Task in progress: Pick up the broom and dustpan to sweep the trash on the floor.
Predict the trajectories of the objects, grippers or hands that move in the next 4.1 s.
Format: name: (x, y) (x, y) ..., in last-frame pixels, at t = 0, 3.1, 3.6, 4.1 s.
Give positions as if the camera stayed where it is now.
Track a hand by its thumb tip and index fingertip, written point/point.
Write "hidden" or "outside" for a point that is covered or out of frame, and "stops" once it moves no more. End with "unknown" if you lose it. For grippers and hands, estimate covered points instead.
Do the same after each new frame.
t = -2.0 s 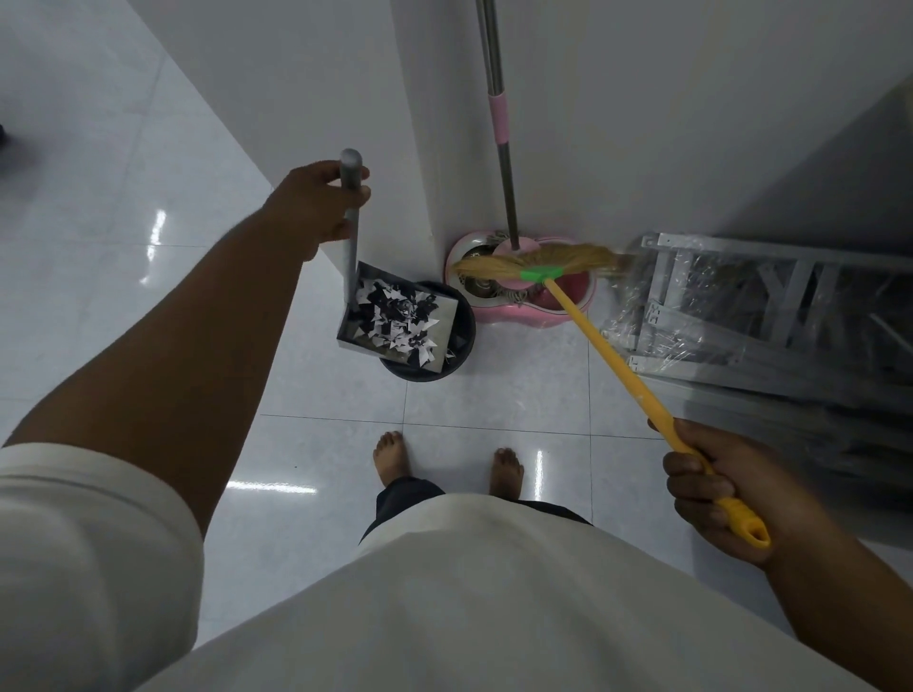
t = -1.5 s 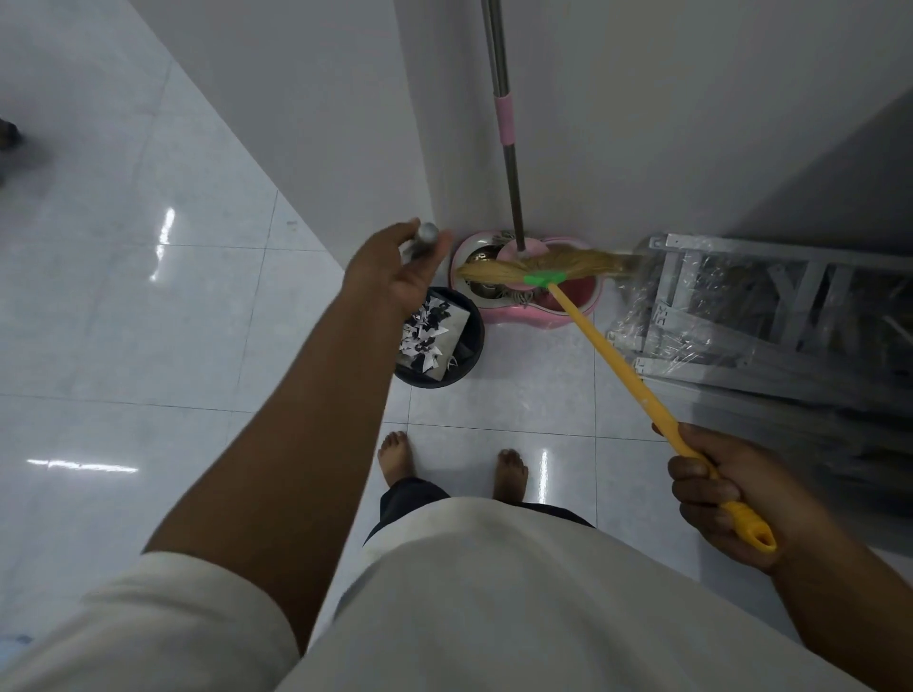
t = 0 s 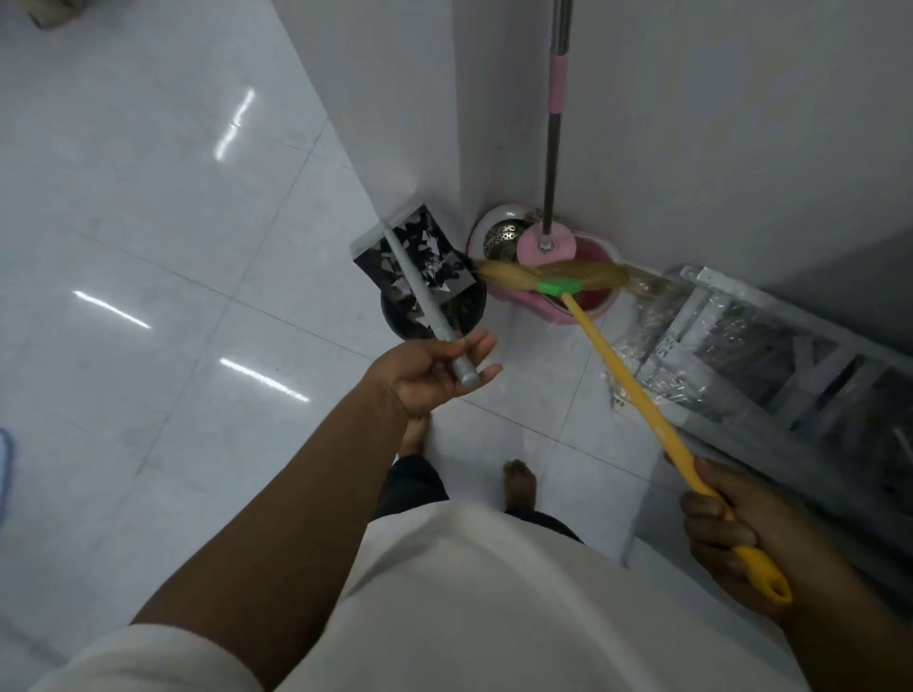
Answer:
gray long-handled dustpan: (414, 261) (358, 282) (307, 320) (233, 375)
yellow-handled straw broom: (613, 364) (616, 449) (574, 441) (438, 421)
black and white paper scraps: (425, 264) (437, 292) stops
left hand: (467, 356)/(481, 345) (442, 464)/(440, 412) (381, 432)/(386, 399) (146, 287)/(184, 286)
right hand: (694, 455)/(722, 495) (732, 547)/(748, 622) (702, 535)/(698, 581) (543, 486)/(515, 458)

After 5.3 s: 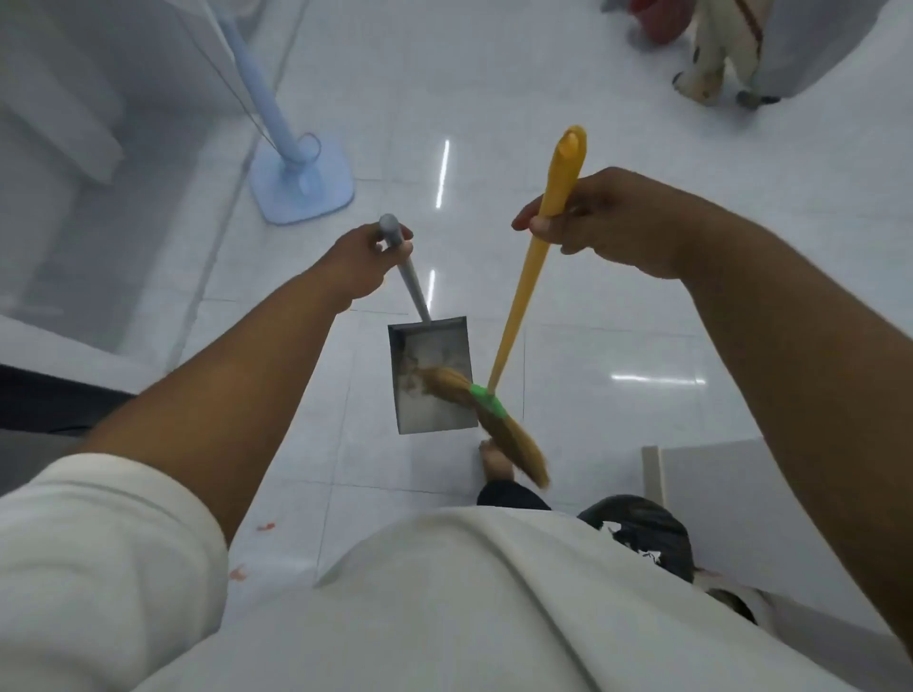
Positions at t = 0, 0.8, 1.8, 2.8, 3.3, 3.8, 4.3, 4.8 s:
gray long-handled dustpan: (431, 354) (254, 287) (72, 205) (56, 213) (77, 220) (77, 224) (76, 222) (234, 343)
yellow-handled straw broom: (509, 335) (272, 160) (2, 41) outside (14, 130) (20, 151) (35, 165) (34, 166)
left hand: (412, 238)/(414, 237) (131, 177)/(126, 168) outside (12, 190)/(12, 195) (27, 200)/(30, 206) (35, 206)/(37, 212) (57, 211)/(52, 213) (33, 197)/(17, 204)
right hand: (534, 222)/(518, 225) outside outside outside outside outside outside outside

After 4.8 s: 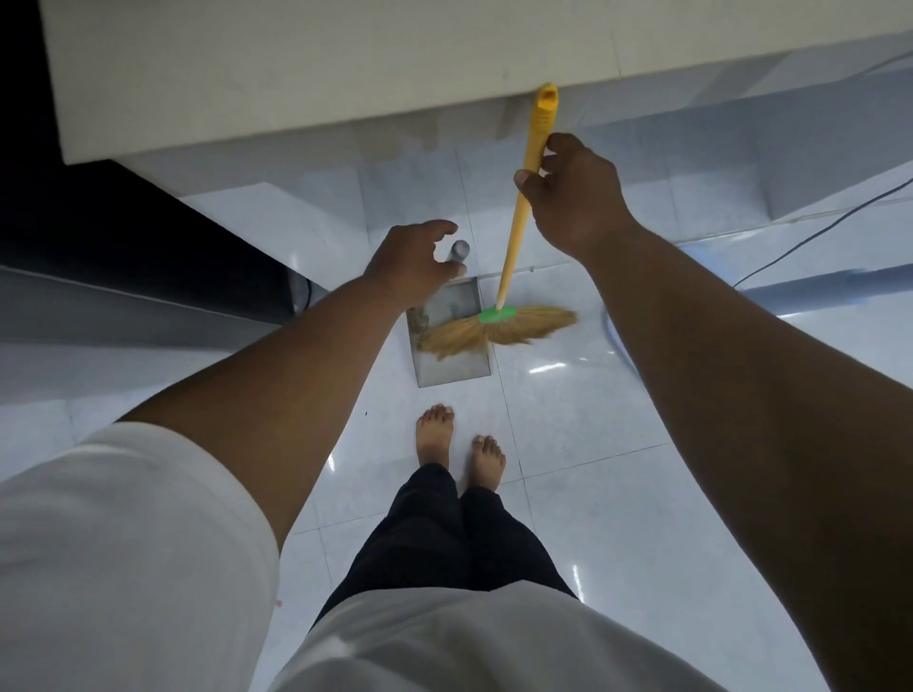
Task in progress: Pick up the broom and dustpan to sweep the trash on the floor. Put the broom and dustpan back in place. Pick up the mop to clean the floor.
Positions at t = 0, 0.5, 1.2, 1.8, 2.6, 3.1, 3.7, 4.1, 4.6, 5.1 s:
yellow-handled straw broom: (512, 257) (499, 303) stops
left hand: (465, 263)/(452, 226) (359, 280)/(306, 219) outside outside outside outside outside outside unknown
right hand: (519, 165)/(540, 144) (479, 249)/(510, 204) outside unknown

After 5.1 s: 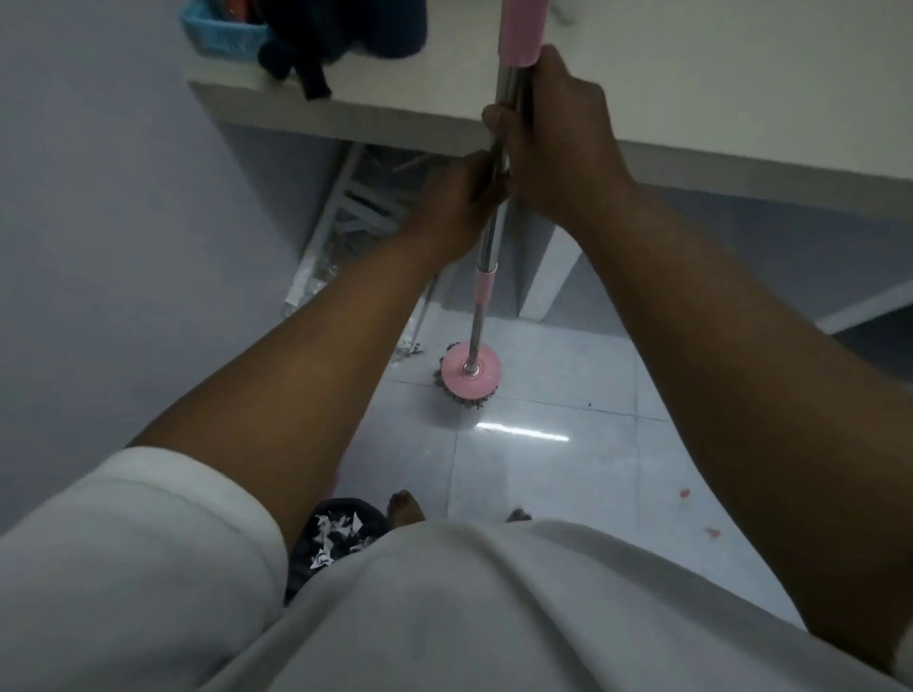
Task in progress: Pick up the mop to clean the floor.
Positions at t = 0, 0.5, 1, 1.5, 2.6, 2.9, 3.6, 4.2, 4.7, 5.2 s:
pink spin mop: (486, 267) (724, 334) (879, 424) (892, 470) (881, 477) (882, 479) (862, 489) (740, 506) (605, 468) (597, 460)
left hand: (508, 180)/(501, 197) (827, 270)/(817, 270) outside outside outside outside outside (746, 479)/(761, 501) (605, 443)/(605, 453) (580, 450)/(579, 455)
right hand: (492, 107)/(510, 86) (879, 206)/(897, 200) outside outside outside outside outside (844, 465)/(852, 482) unknown

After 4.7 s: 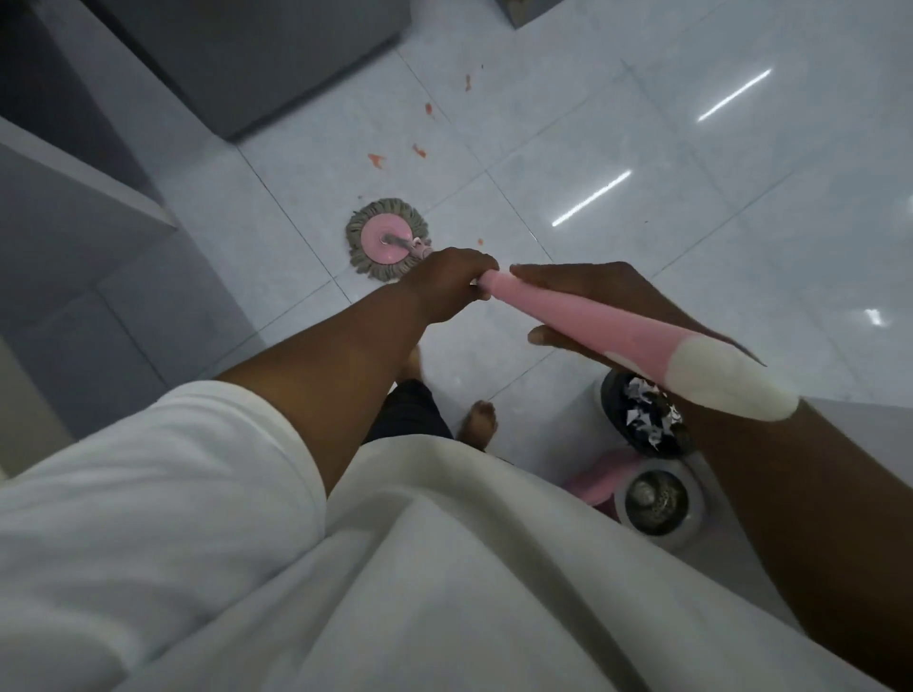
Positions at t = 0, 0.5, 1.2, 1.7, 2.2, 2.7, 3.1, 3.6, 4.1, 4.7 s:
pink spin mop: (464, 274) (491, 293) (379, 185) (360, 155) (450, 255) (429, 209) (387, 100) (438, 161) (538, 289) (572, 333)
left hand: (481, 294)/(487, 287) (500, 309)/(503, 307) (398, 223)/(412, 195) (378, 203)/(393, 176) (464, 290)/(481, 264) (438, 255)/(459, 228) (397, 160)/(414, 135) (442, 212)/(463, 189) (530, 323)/(550, 299) (558, 361)/(574, 343)

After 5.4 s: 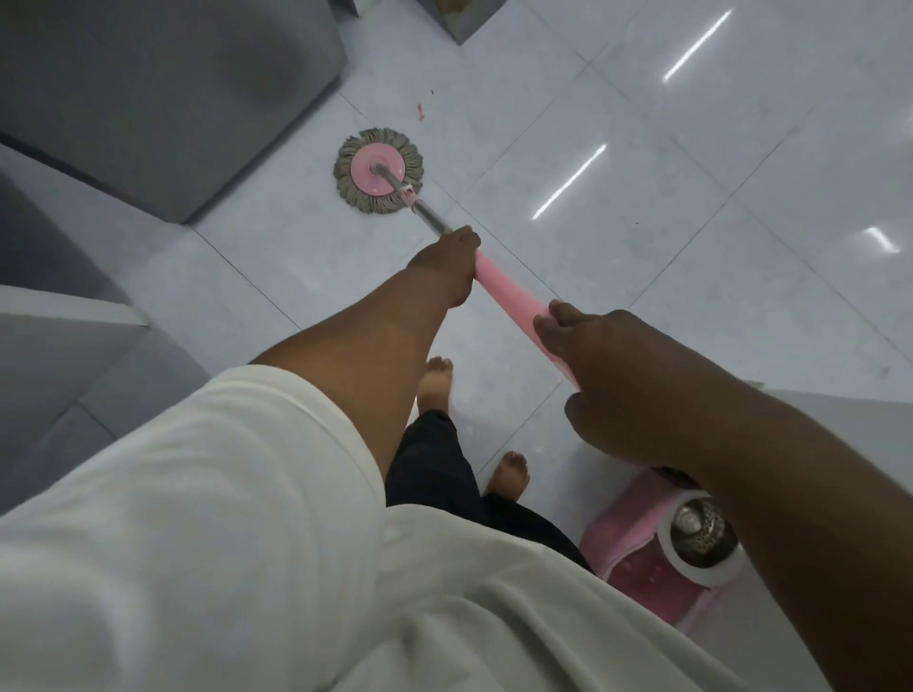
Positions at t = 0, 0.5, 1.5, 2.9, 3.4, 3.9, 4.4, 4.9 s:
pink spin mop: (445, 233) (405, 133) (592, 283) (538, 98) (600, 257) (423, 250) (294, 172) (419, 291)
left hand: (457, 273)/(472, 242) (416, 189)/(431, 161) (577, 320)/(593, 282) (534, 166)/(545, 143) (586, 296)/(598, 265) (447, 288)/(450, 260) (347, 222)/(343, 192) (456, 310)/(447, 286)
right hand: (574, 389)/(532, 322) (496, 254)/(476, 198) (784, 484)/(716, 414) (674, 221)/(631, 175) (786, 436)/(727, 370) (599, 377)/(536, 317) (438, 239)/(390, 209) (639, 356)/(553, 319)

